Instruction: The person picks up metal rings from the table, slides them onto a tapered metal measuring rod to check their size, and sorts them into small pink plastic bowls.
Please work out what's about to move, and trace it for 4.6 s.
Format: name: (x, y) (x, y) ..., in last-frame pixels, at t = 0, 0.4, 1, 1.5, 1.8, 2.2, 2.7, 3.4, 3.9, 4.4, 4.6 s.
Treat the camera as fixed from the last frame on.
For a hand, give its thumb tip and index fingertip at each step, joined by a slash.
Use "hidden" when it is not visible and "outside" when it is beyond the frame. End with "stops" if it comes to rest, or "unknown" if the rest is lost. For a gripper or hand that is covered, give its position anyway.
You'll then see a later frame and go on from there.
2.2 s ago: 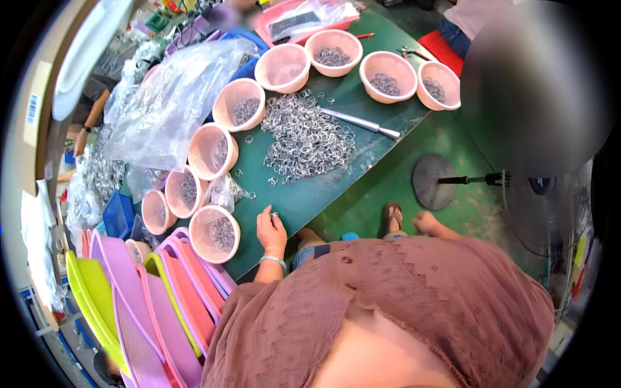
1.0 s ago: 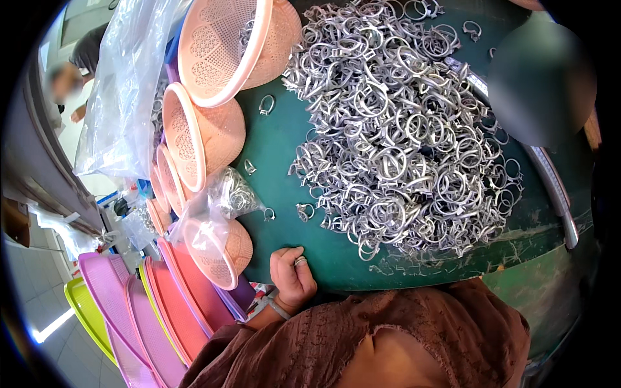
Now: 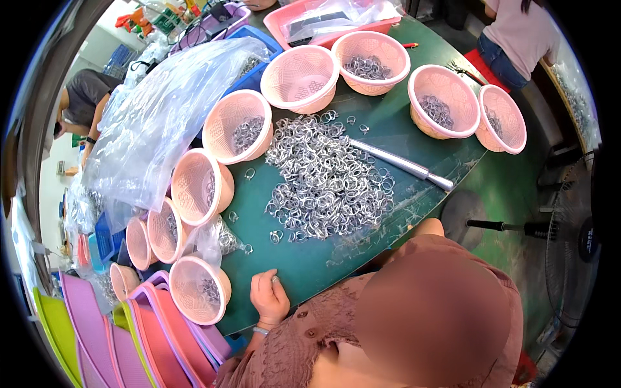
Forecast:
small pink bowl, nearly empty: (301, 80) (301, 80) (301, 80) (301, 80) (301, 80) (301, 80) (300, 79) (293, 55) (368, 12) (357, 23) (334, 33)
silver metal ring: (275, 278) (273, 278) (276, 270) (279, 272) (279, 274) (278, 273) (277, 274) (274, 274) (251, 202) (252, 155) (252, 153)
left hand: (274, 280)/(274, 271) (270, 278)/(273, 272) (275, 271)/(276, 264) (277, 273)/(277, 267) (278, 274)/(278, 268) (276, 274)/(277, 267) (276, 274)/(277, 267) (272, 275)/(274, 268) (251, 203)/(252, 194) (252, 157)/(252, 151) (252, 155)/(253, 150)
right hand: (372, 271)/(377, 267) (356, 266)/(362, 260) (375, 235)/(367, 209) (280, 156)/(257, 133) (241, 176)/(218, 160) (191, 214)/(166, 204) (330, 109)/(315, 93) (327, 93)/(324, 89) (399, 41)/(401, 37) (384, 51)/(387, 44) (355, 69)/(365, 55)

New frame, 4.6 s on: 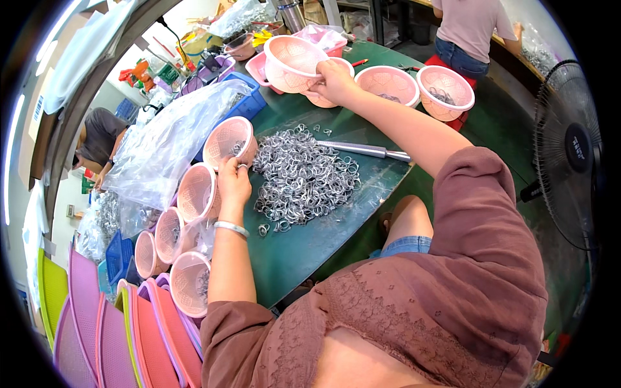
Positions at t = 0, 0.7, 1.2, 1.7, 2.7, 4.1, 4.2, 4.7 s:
small pink bowl, nearly empty: (294, 64) (280, 76) (264, 93) (355, 55) (391, 36) (419, 40) (403, 43) (335, 103)
small pink bowl with rings: (330, 81) (330, 81) (330, 81) (330, 81) (289, 99) (274, 114) stops
silver metal ring: (243, 166) (243, 159) (236, 159) (271, 129) (267, 121) (263, 276) (266, 276) (263, 270)
silver metal ring: hidden hidden hidden hidden hidden (426, 64) (417, 65) (354, 123)
left hand: (243, 167)/(243, 163) (243, 160)/(244, 156) (238, 159)/(242, 154) (271, 129)/(274, 126) (269, 121)/(270, 120) (262, 278)/(264, 272) (264, 278)/(266, 272) (262, 271)/(263, 265)
right hand: (313, 88)/(318, 75) (304, 93)/(308, 82) (293, 107)/(293, 93) (372, 85)/(380, 78) (396, 74)/(400, 70) (431, 80)/(429, 72) (424, 86)/(422, 78) (381, 144)/(375, 137)

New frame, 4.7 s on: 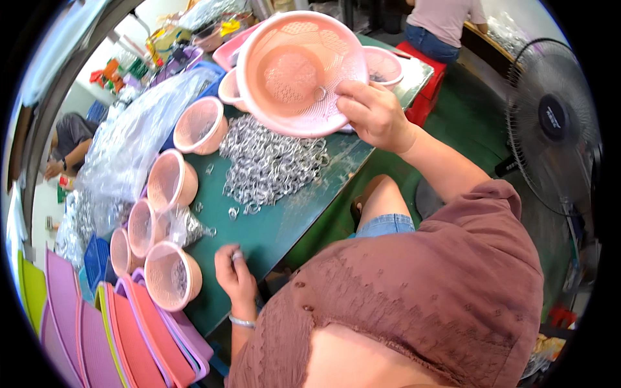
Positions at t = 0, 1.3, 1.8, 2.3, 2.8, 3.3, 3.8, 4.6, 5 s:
tapered metal measuring rod: (333, 126) (333, 126) (333, 126) (331, 122) (337, 98) (263, 184) (252, 203) (222, 213) (220, 210)
small pink bowl, nearly empty: (301, 75) (229, 233) stops
silver metal ring: (237, 254) (222, 250) (234, 217) (214, 214) (212, 202) (192, 214) (196, 213) (224, 212) (223, 208)
silver metal ring: (319, 93) hidden hidden hidden hidden (256, 238) stops
left hand: (236, 255)/(237, 248) (220, 251)/(201, 235) (232, 222)/(229, 209) (202, 216)/(209, 204) (200, 214)/(204, 198) (183, 222)/(185, 211) (192, 223)/(179, 203) (224, 220)/(199, 194) (223, 218)/(192, 188)
right hand: (349, 115)/(342, 106) (242, 252)/(231, 241) (270, 191)/(264, 180) (357, 130)/(359, 120) (383, 117)/(379, 102) (322, 191)/(315, 180) (307, 206)/(300, 192) (279, 211)/(270, 196) (277, 210)/(268, 195)

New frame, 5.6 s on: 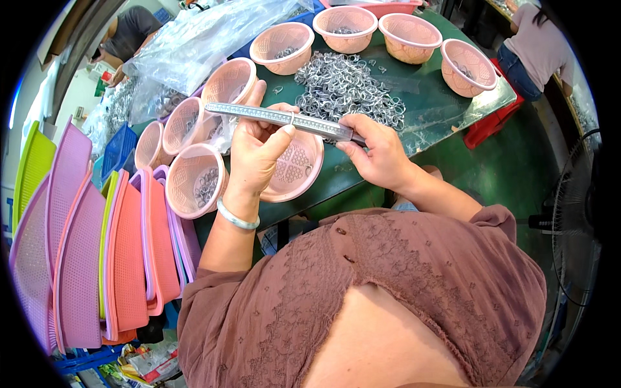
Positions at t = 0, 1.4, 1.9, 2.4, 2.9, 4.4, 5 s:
tapered metal measuring rod: (289, 119) (453, 74) (404, 85) (385, 94) (367, 102) (317, 116) (307, 116)
silver metal ring: (292, 119) hidden hidden hidden hidden (305, 115) (299, 114)
silver metal ring: (308, 171) hidden hidden (309, 163) (279, 98) (309, 112) (301, 112)
left hand: (292, 128)/(264, 87) (382, 9)/outside (286, 165)/(292, 155) (308, 173)/(309, 163) (269, 103)/(274, 105) (304, 126)/(304, 100) (298, 125)/(303, 104)
right hand: (342, 146)/(343, 125) (455, 131)/(461, 119) (425, 139)/(428, 123) (413, 142)/(417, 126) (404, 148)/(406, 132) (372, 148)/(375, 128) (361, 147)/(363, 127)

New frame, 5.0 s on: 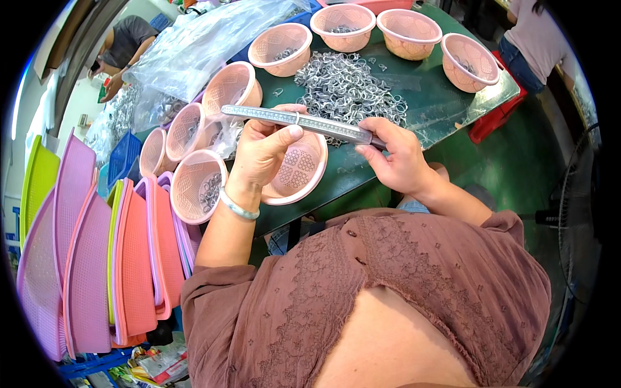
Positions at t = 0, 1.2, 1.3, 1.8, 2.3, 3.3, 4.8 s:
tapered metal measuring rod: (305, 121) (288, 111) (286, 105) (286, 94) (288, 92) (303, 96) (300, 94)
silver metal ring: (297, 118) (278, 107) (276, 101) (271, 89) (277, 89) (242, 81) hidden
silver metal ring: (297, 118) (278, 107) (276, 101) (271, 89) (277, 89) (242, 81) hidden
left hand: (297, 130)/(301, 108) (275, 119)/(281, 99) (274, 113)/(278, 93) (266, 98)/(272, 75) (271, 99)/(274, 79) (243, 89)/(251, 74) (266, 158)/(261, 145)
right hand: (362, 149)/(363, 129) (344, 140)/(345, 120) (341, 137)/(343, 117) (338, 130)/(340, 109) (342, 129)/(345, 109) (357, 129)/(358, 112) (326, 149)/(328, 143)

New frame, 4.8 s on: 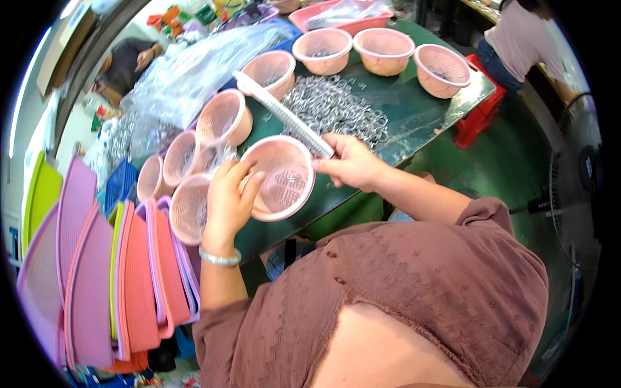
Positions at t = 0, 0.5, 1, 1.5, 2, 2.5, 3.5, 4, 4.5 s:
tapered metal measuring rod: (288, 115) (351, 82) (376, 45) (392, 48) (410, 46) (322, 32) (354, 23) (362, 26) (387, 58)
small pink bowl, nearly empty: (277, 178) (277, 177) (278, 176) (274, 178) (273, 178) (275, 177) (309, 35) stops
small pink bowl with rings: (323, 50) (323, 50) (323, 50) (323, 50) (323, 50) (325, 49) (363, 39) stops
small pink bowl with rings: (383, 50) (383, 50) (384, 50) (400, 51) (419, 47) stops
small pink bowl with rings: (442, 71) (442, 71) (442, 71) (459, 74) (469, 76) stops
left hand: (260, 177)/(254, 166) (258, 208)/(251, 195) (263, 209)/(257, 198) (266, 214)/(260, 200) (269, 216)/(261, 202) (273, 230)/(268, 213) (312, 44)/(302, 44) (315, 54)/(307, 45) (290, 112)/(286, 100)
right hand: (315, 165)/(317, 159) (380, 126)/(384, 121) (403, 64)/(400, 55) (422, 68)/(422, 61) (438, 64)/(435, 55) (352, 55)/(348, 46) (373, 52)/(379, 50) (382, 58)/(384, 51) (403, 100)/(406, 98)

